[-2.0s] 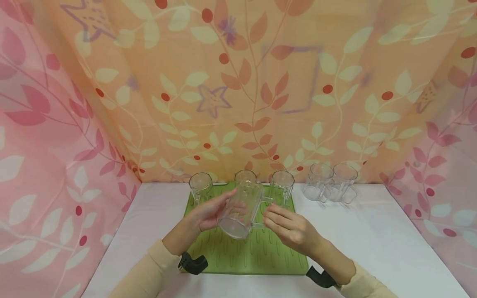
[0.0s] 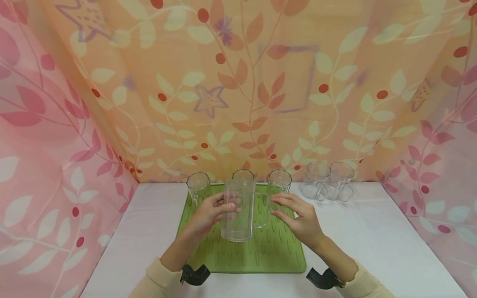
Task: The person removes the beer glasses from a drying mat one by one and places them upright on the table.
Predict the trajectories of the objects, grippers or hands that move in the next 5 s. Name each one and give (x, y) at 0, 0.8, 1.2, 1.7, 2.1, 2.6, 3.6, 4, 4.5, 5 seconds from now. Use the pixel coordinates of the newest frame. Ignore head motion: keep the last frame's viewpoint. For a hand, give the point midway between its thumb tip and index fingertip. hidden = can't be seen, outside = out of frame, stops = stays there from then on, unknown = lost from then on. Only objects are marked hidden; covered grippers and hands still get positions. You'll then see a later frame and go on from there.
clear glass beer mug: (238, 210) (241, 214) (241, 216) (242, 216) (242, 217) (241, 219) (243, 217) (248, 215) (261, 210) (275, 204)
left hand: (235, 201) (235, 209) (235, 211) (236, 213) (236, 213) (236, 214) (237, 214) (237, 215) (233, 219) (226, 222)
right hand: (271, 210) (270, 206) (270, 206) (268, 209) (268, 210) (267, 212) (269, 211) (275, 210) (287, 209) (301, 206)

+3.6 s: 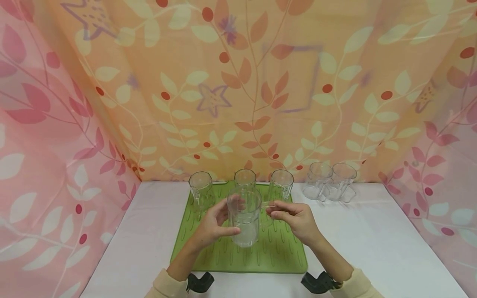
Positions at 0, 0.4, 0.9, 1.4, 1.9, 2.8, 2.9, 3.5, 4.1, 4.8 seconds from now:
clear glass beer mug: (245, 217) (251, 215) (263, 210) (277, 204) (289, 193) (320, 176) (326, 174) (347, 169) (372, 162) (391, 166)
left hand: (239, 213) (239, 214) (235, 219) (229, 221) (217, 223) (190, 230) (185, 231) (182, 245) (178, 252) (178, 253)
right hand: (271, 210) (277, 210) (289, 209) (303, 206) (318, 198) (348, 186) (353, 184) (377, 178) (402, 172) (414, 178)

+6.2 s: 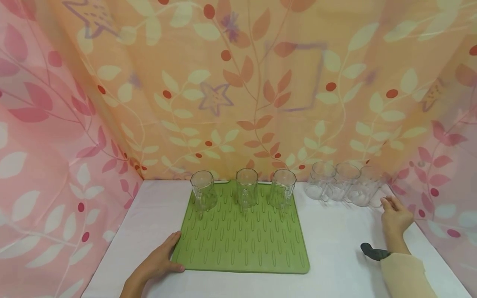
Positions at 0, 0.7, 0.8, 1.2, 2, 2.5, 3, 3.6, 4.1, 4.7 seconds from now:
right hand: (388, 198) (387, 200) (388, 201) (386, 203) (355, 205) (333, 204) (309, 202) (290, 203) (284, 203) (292, 200)

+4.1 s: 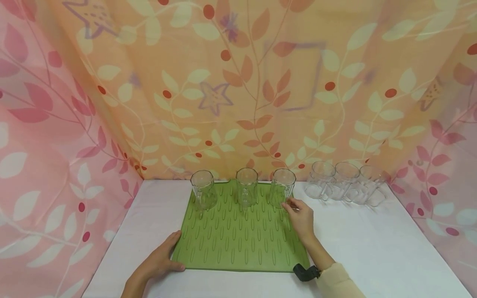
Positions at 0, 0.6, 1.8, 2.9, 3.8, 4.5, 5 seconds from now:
clear glass beer mug: (282, 188) (284, 188) (284, 192) (282, 187) (268, 193) (265, 195) (263, 192)
right hand: (284, 202) (292, 200) (301, 200) (301, 196) (290, 202) stops

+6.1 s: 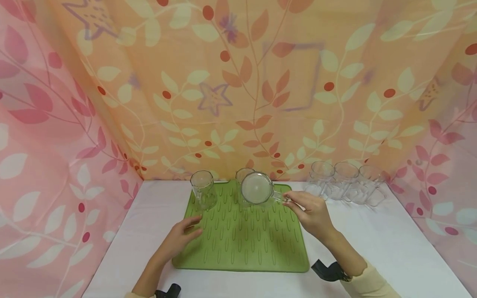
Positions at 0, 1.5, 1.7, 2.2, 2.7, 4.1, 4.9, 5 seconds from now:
clear glass beer mug: (256, 190) (251, 202) (251, 203) (249, 206) (247, 208) (246, 208) stops
left hand: (200, 224) (229, 195) (230, 191) (241, 194) (242, 196) (241, 196) (240, 198) (240, 199)
right hand: (283, 201) (277, 214) (275, 215) (273, 218) (271, 221) (269, 221) stops

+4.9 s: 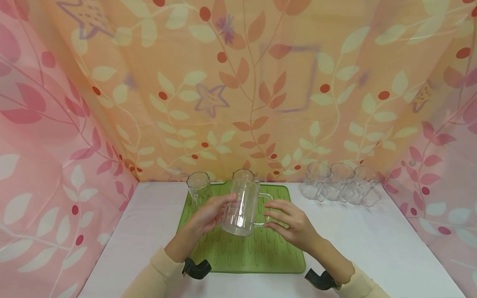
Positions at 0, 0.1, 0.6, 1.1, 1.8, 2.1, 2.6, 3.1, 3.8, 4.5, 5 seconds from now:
clear glass beer mug: (241, 207) (241, 206) (241, 207) (241, 211) (244, 213) (245, 215) (246, 217) (246, 219) (248, 217) (253, 217) (265, 210)
left hand: (237, 199) (237, 200) (237, 200) (236, 202) (238, 212) (239, 213) (239, 216) (240, 216) (242, 217) (245, 217) (233, 219)
right hand: (263, 223) (264, 221) (269, 214) (275, 207) (273, 207) (272, 208) (271, 212) (271, 214) (274, 213) (279, 213) (292, 211)

